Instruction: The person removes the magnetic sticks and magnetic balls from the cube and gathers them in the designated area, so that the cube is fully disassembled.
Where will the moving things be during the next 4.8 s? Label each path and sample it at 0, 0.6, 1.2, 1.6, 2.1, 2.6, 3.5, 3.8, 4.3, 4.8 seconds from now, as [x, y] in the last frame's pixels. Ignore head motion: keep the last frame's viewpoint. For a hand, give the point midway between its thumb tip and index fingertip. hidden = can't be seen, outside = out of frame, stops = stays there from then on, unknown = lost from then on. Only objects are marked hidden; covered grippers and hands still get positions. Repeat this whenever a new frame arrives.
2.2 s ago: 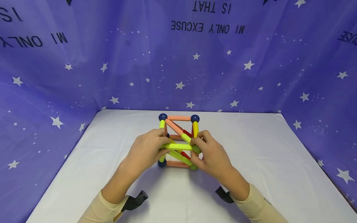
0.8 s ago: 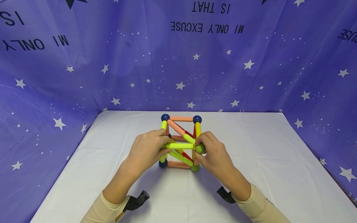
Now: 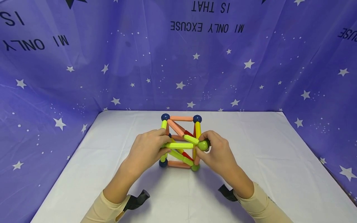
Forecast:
green magnetic ball: [204, 146] [212, 135] [220, 122] [214, 125] [210, 127] stops
short lime stick: [191, 139] [198, 135] [222, 135] [219, 129] hidden hidden hidden [215, 135] [210, 143] [209, 141]
right hand: [198, 145] [205, 134] [217, 119] [212, 123] [208, 125] [208, 123] [218, 133] [216, 135] [210, 139] [208, 136]

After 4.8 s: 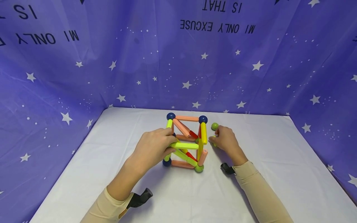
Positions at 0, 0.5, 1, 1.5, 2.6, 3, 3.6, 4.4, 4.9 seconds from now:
long yellow stick: [204, 133] [203, 133] [211, 134] [224, 129] [217, 161] [214, 163] stops
long lime stick: [185, 146] [185, 146] [185, 146] [185, 146] [185, 146] [185, 146] [180, 145] [185, 158] [211, 153]
left hand: [175, 149] [174, 150] [174, 149] [173, 148] [171, 147] [172, 147] [171, 147] [167, 148] [168, 149]
right hand: [213, 137] [203, 123] [205, 125] [217, 122] [216, 157] [216, 145] [180, 146] [185, 160] [211, 154]

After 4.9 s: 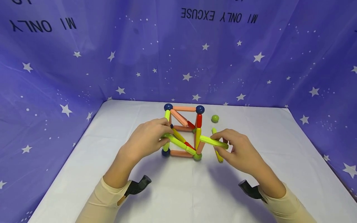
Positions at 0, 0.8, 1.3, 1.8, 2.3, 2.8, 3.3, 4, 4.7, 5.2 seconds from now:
long lime stick: [214, 142] [224, 148] [222, 151] stops
long pink stick: [201, 147] [201, 147] [201, 147] [201, 147] [209, 155] [207, 165] [218, 150] [228, 152] [226, 155] [226, 155]
right hand: [213, 145] [224, 150] [219, 149] [213, 137] [204, 158] [202, 166] [218, 151] [227, 150] [223, 139] [183, 122]

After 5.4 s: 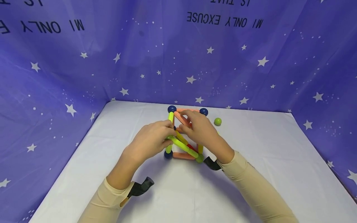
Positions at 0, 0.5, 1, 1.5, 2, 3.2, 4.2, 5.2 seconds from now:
long pink stick: [182, 120] [185, 129] [218, 138] [238, 155] [234, 157] hidden hidden [225, 158]
short red stick: [203, 123] [203, 123] [203, 123] [203, 123] [203, 123] [202, 122] [207, 122] [213, 119]
right hand: [178, 120] [184, 131] [219, 141] [238, 158] [235, 160] [202, 124] [207, 122] [213, 116]

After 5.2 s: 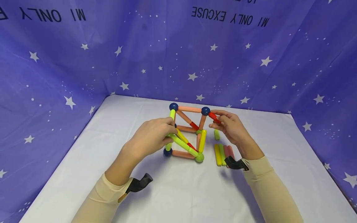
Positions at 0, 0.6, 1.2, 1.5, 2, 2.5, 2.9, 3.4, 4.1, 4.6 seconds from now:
short red stick: [214, 117] [223, 122] [221, 134] stops
long yellow stick: [202, 141] [202, 141] [202, 141] [202, 141] [202, 143] [213, 153] [213, 168] [229, 149] [236, 160] [234, 163]
right hand: [214, 115] [224, 121] [224, 136] [224, 136] [202, 132] [214, 154] [212, 169] [230, 151] [237, 157] [225, 134]

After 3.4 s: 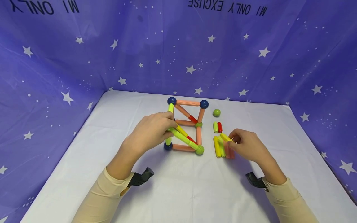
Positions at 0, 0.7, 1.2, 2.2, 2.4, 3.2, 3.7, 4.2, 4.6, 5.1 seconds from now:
long yellow stick: [228, 139] [235, 149] stops
dark blue magnetic ball: [204, 104] [204, 104] [204, 104] [202, 104] [203, 105] [207, 104] [215, 101] [228, 109] [226, 113] [224, 113]
right hand: [229, 143] [236, 148] [224, 126] [197, 104] [197, 105] [201, 105] [210, 101] [225, 109] stops

